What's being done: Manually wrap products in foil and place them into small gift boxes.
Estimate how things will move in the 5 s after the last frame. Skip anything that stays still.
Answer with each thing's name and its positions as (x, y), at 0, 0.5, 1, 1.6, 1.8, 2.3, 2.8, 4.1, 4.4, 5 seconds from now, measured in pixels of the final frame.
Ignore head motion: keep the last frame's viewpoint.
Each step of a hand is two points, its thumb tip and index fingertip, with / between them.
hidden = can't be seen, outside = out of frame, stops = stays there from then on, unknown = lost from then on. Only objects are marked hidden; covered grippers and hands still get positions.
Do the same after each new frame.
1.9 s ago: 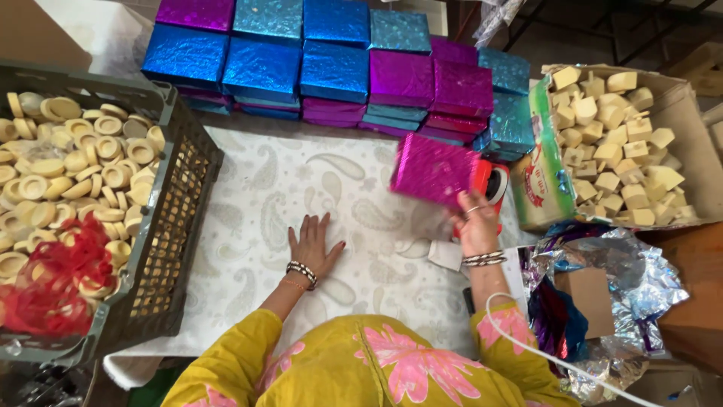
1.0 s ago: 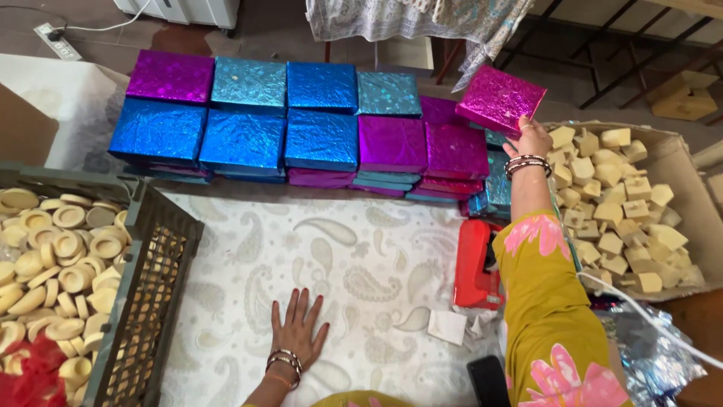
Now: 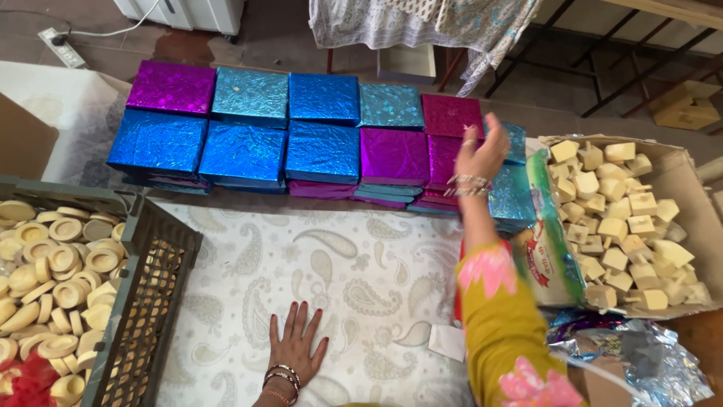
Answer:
left hand: (324, 341)/(317, 309) (323, 337)/(317, 306) (320, 343)/(314, 311) (313, 355)/(309, 319) (304, 368)/(304, 332) (297, 391)/(299, 354) (299, 394)/(302, 358) (293, 385)/(292, 355) (295, 385)/(294, 356) (309, 391)/(312, 360)
right hand: (473, 126)/(490, 114) (361, 362)/(360, 338) (377, 387)/(375, 341) (373, 391)/(373, 344) (369, 394)/(369, 347) (373, 401)/(374, 365) outside/(378, 380) outside outside outside

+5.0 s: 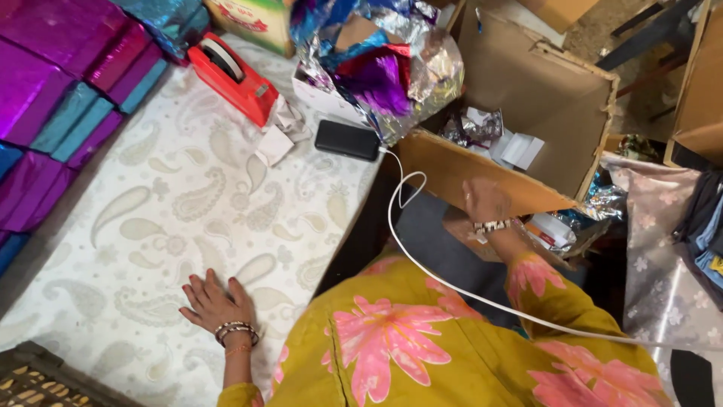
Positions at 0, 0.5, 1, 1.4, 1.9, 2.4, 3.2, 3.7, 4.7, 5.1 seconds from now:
small cream floral gift box: hidden hidden hidden hidden hidden hidden (467, 138) (463, 72) (220, 156) (220, 156)
crumpled purple foil piece: hidden (444, 119) (444, 119) (444, 119) (432, 76) (439, 82) stops
left hand: (232, 281)/(208, 271) (256, 225)/(231, 215) (264, 176)/(237, 172) (264, 179)/(238, 174) (265, 174)/(241, 170) (267, 177)/(242, 174) (269, 177)/(243, 174) (284, 183)/(250, 177) (294, 196)/(271, 180) (282, 186)/(257, 172)
right hand: (466, 188)/(471, 190) (480, 168)/(482, 166) (488, 178)/(485, 175) (428, 184)/(427, 186) (455, 146)/(469, 141) (457, 179)/(464, 178) (495, 130)/(490, 129) (511, 72)/(494, 65) (448, 66)/(443, 55) (491, 147)/(484, 140)

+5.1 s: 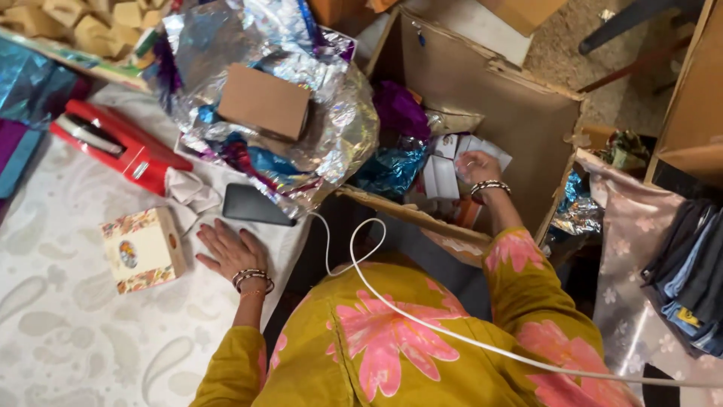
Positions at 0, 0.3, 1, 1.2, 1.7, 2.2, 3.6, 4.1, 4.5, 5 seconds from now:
floral gift box with pink side and white tray: hidden hidden hidden hidden hidden hidden hidden hidden (444, 204) (428, 161)
crumpled blue foil piece: (390, 170) (390, 170) (416, 165) (442, 175) (527, 131) (490, 153) stops
crumpled purple foil piece: (399, 111) (399, 111) (399, 111) (412, 142) (480, 132) hidden (479, 152) stops
left hand: (243, 231)/(214, 219) (232, 245)/(205, 233) (232, 245)/(204, 233) (232, 244)/(207, 233) (231, 242)/(205, 230) (236, 241)/(210, 230) (234, 245)/(210, 233) (232, 242)/(207, 231) (232, 240)/(206, 227) (235, 237)/(209, 225)
right hand: (471, 161)/(463, 153) (440, 191)/(438, 188) (367, 188)/(362, 174) (383, 172)/(386, 165) (498, 167)/(500, 167) (419, 177)/(414, 169) (399, 210)/(409, 203) (433, 213)/(430, 206) (448, 197)/(445, 190) (449, 152)/(450, 152)

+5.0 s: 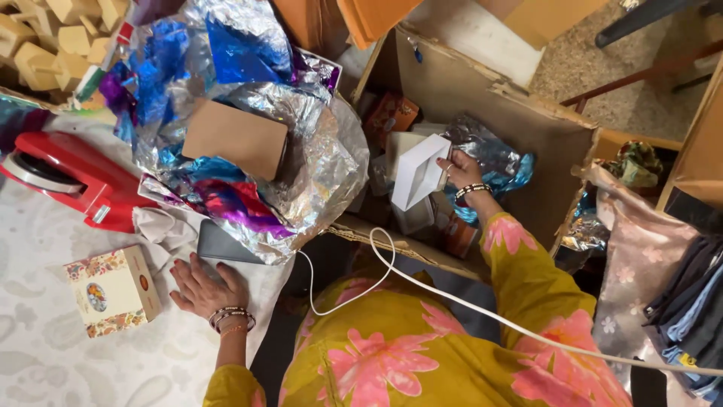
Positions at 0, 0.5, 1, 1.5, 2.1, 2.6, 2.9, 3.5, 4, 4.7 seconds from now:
floral gift box with pink side and white tray: (418, 170) (436, 139) (504, 183) (443, 250) (237, 330) (179, 393) (179, 368) outside (172, 392) outside
left hand: (219, 263)/(191, 252) (225, 265)/(196, 254) (231, 269)/(198, 261) (234, 315)/(229, 302) outside/(181, 386) outside/(183, 400) outside/(168, 399) outside/(159, 393) outside outside
right hand: (439, 160)/(440, 159) (461, 144)/(463, 147) (462, 143)/(451, 144) (371, 197)/(360, 188) (227, 320)/(219, 301) (175, 404)/(169, 370) (185, 344)/(187, 316) outside (178, 401)/(165, 357) outside/(167, 370)

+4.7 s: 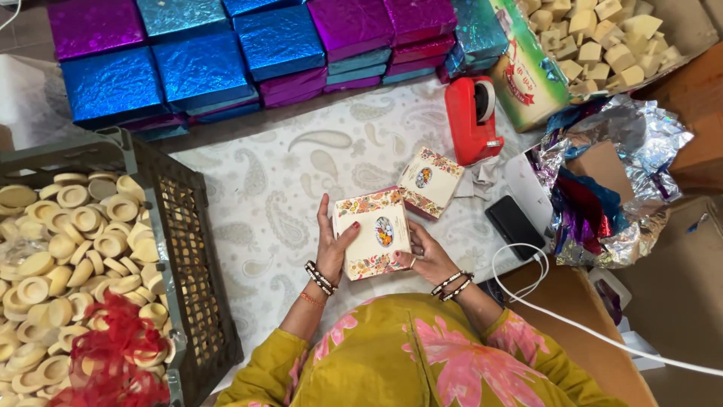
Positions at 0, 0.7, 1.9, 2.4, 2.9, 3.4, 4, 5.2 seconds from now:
floral gift box with pink side and white tray: (373, 234) (373, 220) (480, 178) (628, 155) (689, 59) (644, 60) stops
plain brown block: (596, 167) (596, 167) (596, 167) (596, 167) (596, 167) (596, 167) (621, 166) outside
left hand: (357, 228)/(326, 196) (370, 237)/(350, 217) (351, 230)/(353, 225) (341, 224)/(341, 219) (347, 219)/(348, 218) (345, 218)/(346, 217) (352, 213)/(348, 208) (555, 201)/(568, 199)
right hand: (396, 257)/(401, 222) (412, 233)/(405, 216) (517, 209)/(523, 192) (658, 191)/(671, 184) outside (629, 150)/(630, 145) (598, 183)/(640, 142) outside

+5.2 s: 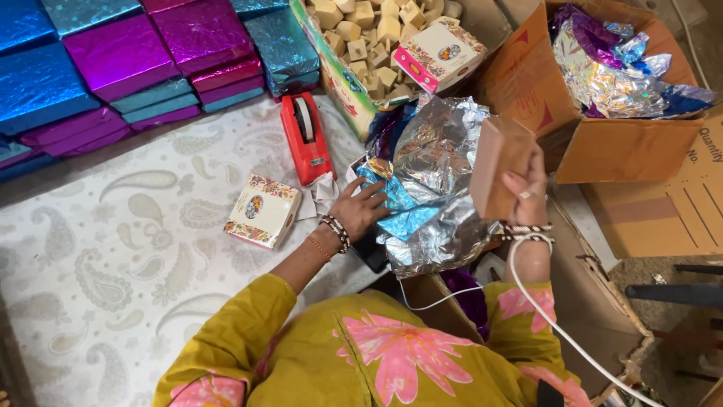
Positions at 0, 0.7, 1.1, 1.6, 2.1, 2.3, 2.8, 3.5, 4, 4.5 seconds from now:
plain brown block: (502, 167) (417, 165) (425, 166) (435, 156) (431, 156) (424, 149) stops
light blue and silver foil sheet: (416, 220) (392, 227) (371, 242) (334, 272) (239, 293) (223, 294) (184, 289) (179, 283) (164, 291) (134, 293)
left hand: (372, 216)/(386, 211) (346, 228)/(360, 226) (310, 250)/(327, 245) (250, 286)/(268, 272) (175, 288)/(182, 286) (157, 285)/(167, 287) (135, 294)/(140, 295) (181, 315)/(178, 294) (131, 307)/(109, 282) (170, 322)/(158, 286)
right hand: (503, 178)/(513, 141) (411, 180)/(431, 146) (417, 177)/(441, 141) (427, 176)/(448, 142) (406, 167)/(428, 141) (321, 187)/(329, 165) (180, 323)/(172, 307) (208, 317)/(192, 292) (208, 315)/(190, 292) (207, 288)/(199, 272)

